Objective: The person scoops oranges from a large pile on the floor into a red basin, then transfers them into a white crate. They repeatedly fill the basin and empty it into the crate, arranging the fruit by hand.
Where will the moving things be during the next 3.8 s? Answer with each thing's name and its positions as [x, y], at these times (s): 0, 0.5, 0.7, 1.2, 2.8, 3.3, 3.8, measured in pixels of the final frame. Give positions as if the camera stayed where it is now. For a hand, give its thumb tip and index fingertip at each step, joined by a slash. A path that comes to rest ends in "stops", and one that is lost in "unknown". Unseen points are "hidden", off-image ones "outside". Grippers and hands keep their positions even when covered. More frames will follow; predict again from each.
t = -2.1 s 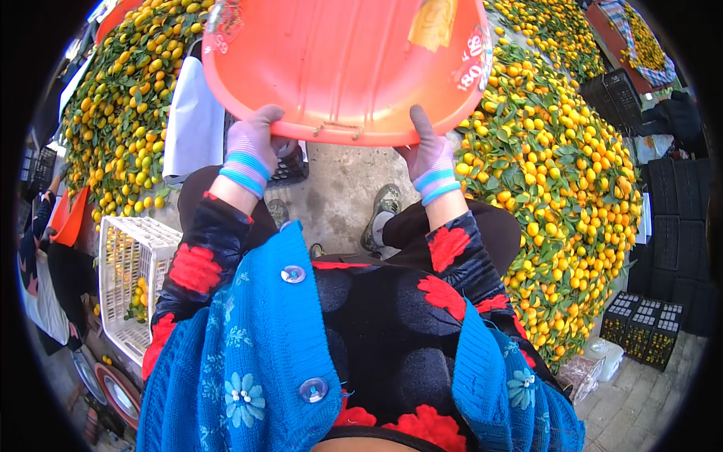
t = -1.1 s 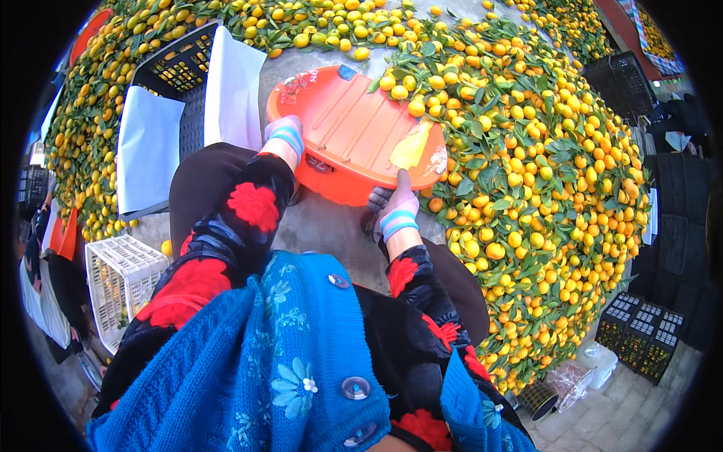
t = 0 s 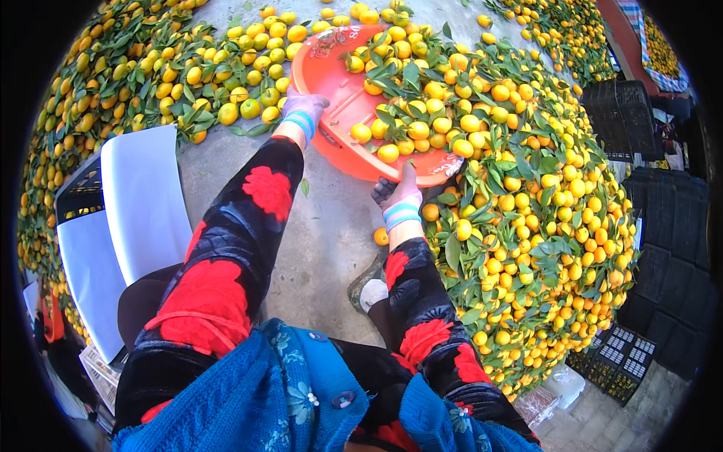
red plastic scoop basin: [382, 104] [364, 121] [367, 115] [364, 126] hidden outside outside
left hand: [322, 102]/[302, 89] [303, 146]/[286, 123] [286, 123]/[279, 111] [258, 103]/[263, 104] [157, 436]/[147, 404] [252, 434]/[256, 371] [417, 72]/[424, 26]
right hand: [409, 162]/[392, 171] [426, 193]/[429, 187] [428, 193]/[429, 189] [452, 200]/[451, 197] unknown

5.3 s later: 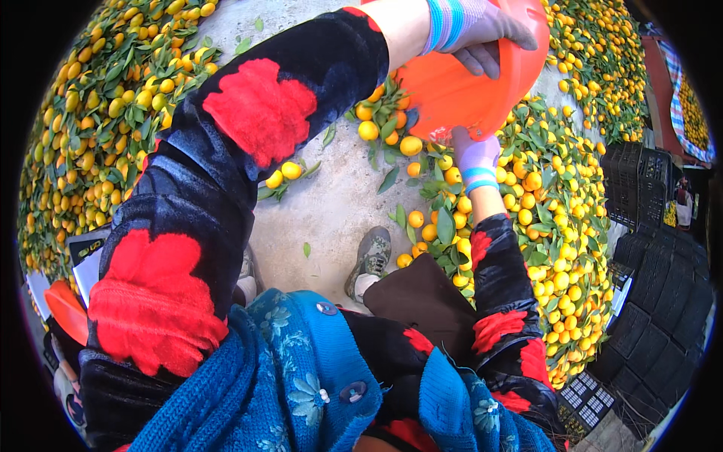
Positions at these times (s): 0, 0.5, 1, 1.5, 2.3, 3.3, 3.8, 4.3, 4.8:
red plastic scoop basin: [469, 79] [301, 172] [349, 366] [432, 238] [344, 287] [365, 205] [341, 195] [310, 201] [248, 170]
left hand: [530, 40]/[510, 53] [266, 110]/[277, 123] [529, 342]/[498, 288] [498, 247]/[483, 221] [415, 321]/[418, 288] [331, 315]/[334, 307] [214, 236]/[203, 243] [215, 202]/[204, 211] [200, 137]/[201, 129]
right hand: [456, 128]/[465, 123] [313, 195]/[328, 170] [429, 246]/[450, 228] [407, 259]/[454, 250] [466, 246]/[465, 233] [475, 231]/[488, 200] [454, 210]/[464, 177] [419, 225]/[434, 190] [310, 198]/[336, 166]

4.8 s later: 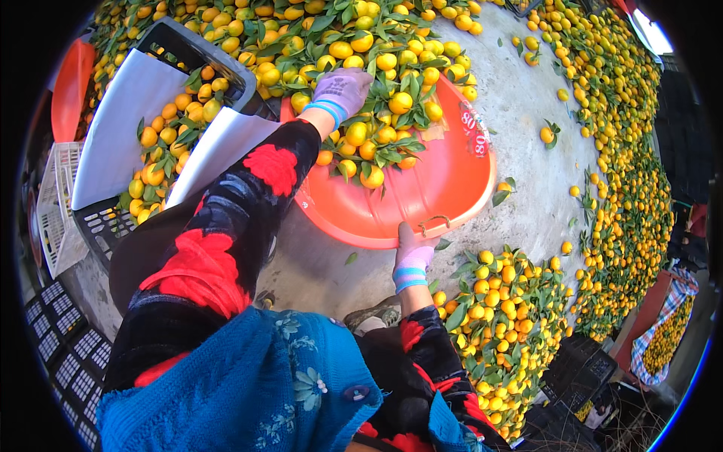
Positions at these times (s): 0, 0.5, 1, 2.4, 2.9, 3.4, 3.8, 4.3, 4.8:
red plastic scoop basin: [395, 164] [407, 166] [391, 152] [385, 147] [386, 153] [364, 131] [359, 147] stops
black crate lined with white paper: [169, 136] [169, 136] [169, 136] [169, 136] [169, 126] [124, 170] [126, 176] stops
bunch of leafy oranges: hidden hidden hidden hidden hidden hidden hidden [372, 45] [370, 65]
left hand: [365, 90]/[367, 84] [382, 79]/[383, 74] [375, 85]/[374, 67] [191, 74]/[212, 56] [254, 102]/[264, 97] [201, 137]/[203, 130] [305, 29]/[296, 29] [338, 38]/[320, 29] [360, 73]/[347, 69]
right hand: [400, 225]/[431, 218] [392, 239]/[426, 233] [392, 232]/[425, 227] [452, 218]/[456, 219] [448, 207]/[440, 202] [406, 192]/[398, 191] [497, 119]/[498, 121] [406, 7]/[413, 16] [382, 66]/[388, 68]

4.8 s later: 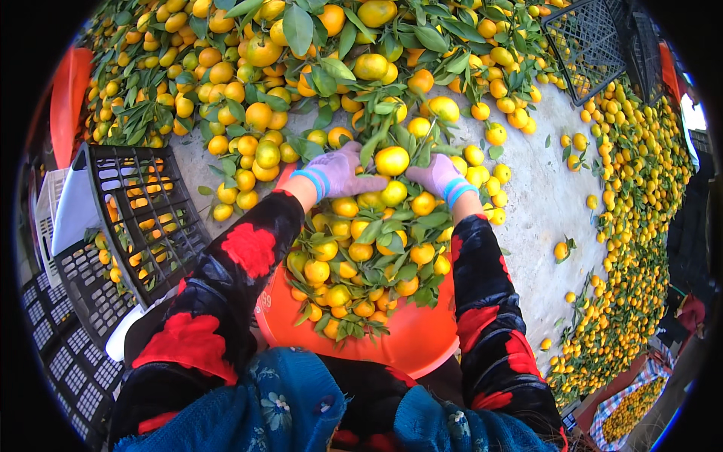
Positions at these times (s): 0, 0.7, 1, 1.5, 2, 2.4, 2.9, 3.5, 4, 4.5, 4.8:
red plastic scoop basin: [361, 271] [361, 271] [361, 271] [361, 271] [361, 271] [364, 268] [366, 267] [276, 362] [99, 401] outside [373, 429]
bunch of leafy oranges: [395, 153] [365, 271] [365, 271] [365, 271] hidden hidden hidden hidden hidden hidden hidden
bunch of leafy oranges: hidden [344, 6] [360, 11] [390, 77] [401, 295] [369, 287] hidden hidden hidden hidden hidden
left hand: [380, 188]/[366, 164] [205, 111]/[200, 107] outside [334, 90]/[346, 78] [368, 325]/[363, 287] [272, 223]/[260, 203] [267, 197]/[272, 203] [134, 335]/[166, 320] [76, 372]/[75, 365] [115, 422]/[106, 399] [250, 391]/[246, 352]
right hand: [408, 172]/[415, 165] [468, 123]/[455, 117] outside/[440, 4] [418, 86]/[413, 88] [406, 318]/[410, 303] [439, 314]/[452, 310] [441, 316]/[452, 308] [502, 358]/[505, 336] unknown

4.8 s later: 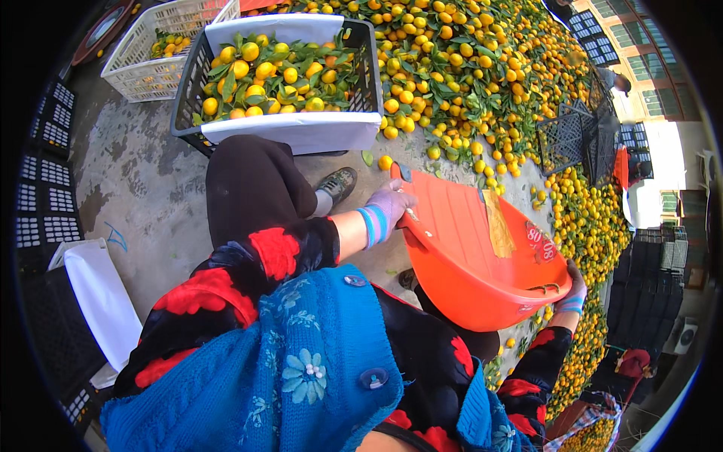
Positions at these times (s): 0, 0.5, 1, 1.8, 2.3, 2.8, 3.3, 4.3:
red plastic scoop basin: [480, 249] [428, 254] [428, 163] [431, 158] stops
bunch of leafy oranges: hidden hidden hidden [454, 92] [456, 101] [413, 186] [413, 186] hidden
bunch of leafy oranges: hidden hidden hidden hidden hidden [470, 62] [470, 68] [422, 172]
left hand: [414, 200]/[405, 185] [366, 211]/[358, 208] [367, 128]/[364, 126] [435, 56]/[419, 47] [449, 88]/[434, 80] [431, 132]/[421, 129] [469, 66]/[459, 58] [435, 113]/[431, 95]
right hand: [569, 265]/[563, 256] [503, 271]/[500, 264] [480, 209]/[482, 206] [505, 113]/[503, 117] [477, 99]/[488, 103] [457, 158]/[452, 158] [480, 74]/[482, 75] [480, 129]/[481, 134]

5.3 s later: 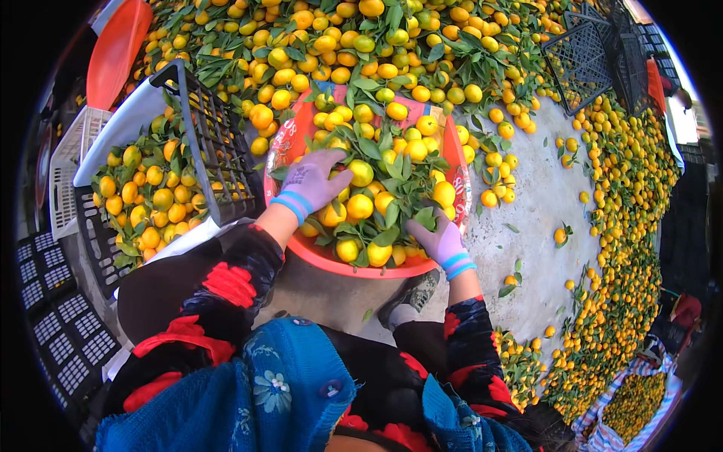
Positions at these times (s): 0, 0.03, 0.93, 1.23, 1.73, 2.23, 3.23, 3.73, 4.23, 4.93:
red plastic scoop basin: [368, 181] [368, 181] [381, 207] [383, 304] [182, 381] [141, 374] outside outside outside outside
left hand: [349, 177]/[343, 156] [340, 176]/[333, 158] [275, 143]/[288, 161] [281, 242]/[291, 249] [77, 281]/[82, 269] [98, 313]/[101, 325] unknown
right hand: [412, 223]/[422, 208] [413, 232]/[428, 215] [454, 281]/[454, 268] [484, 352]/[484, 341] [654, 379]/[672, 329] unknown

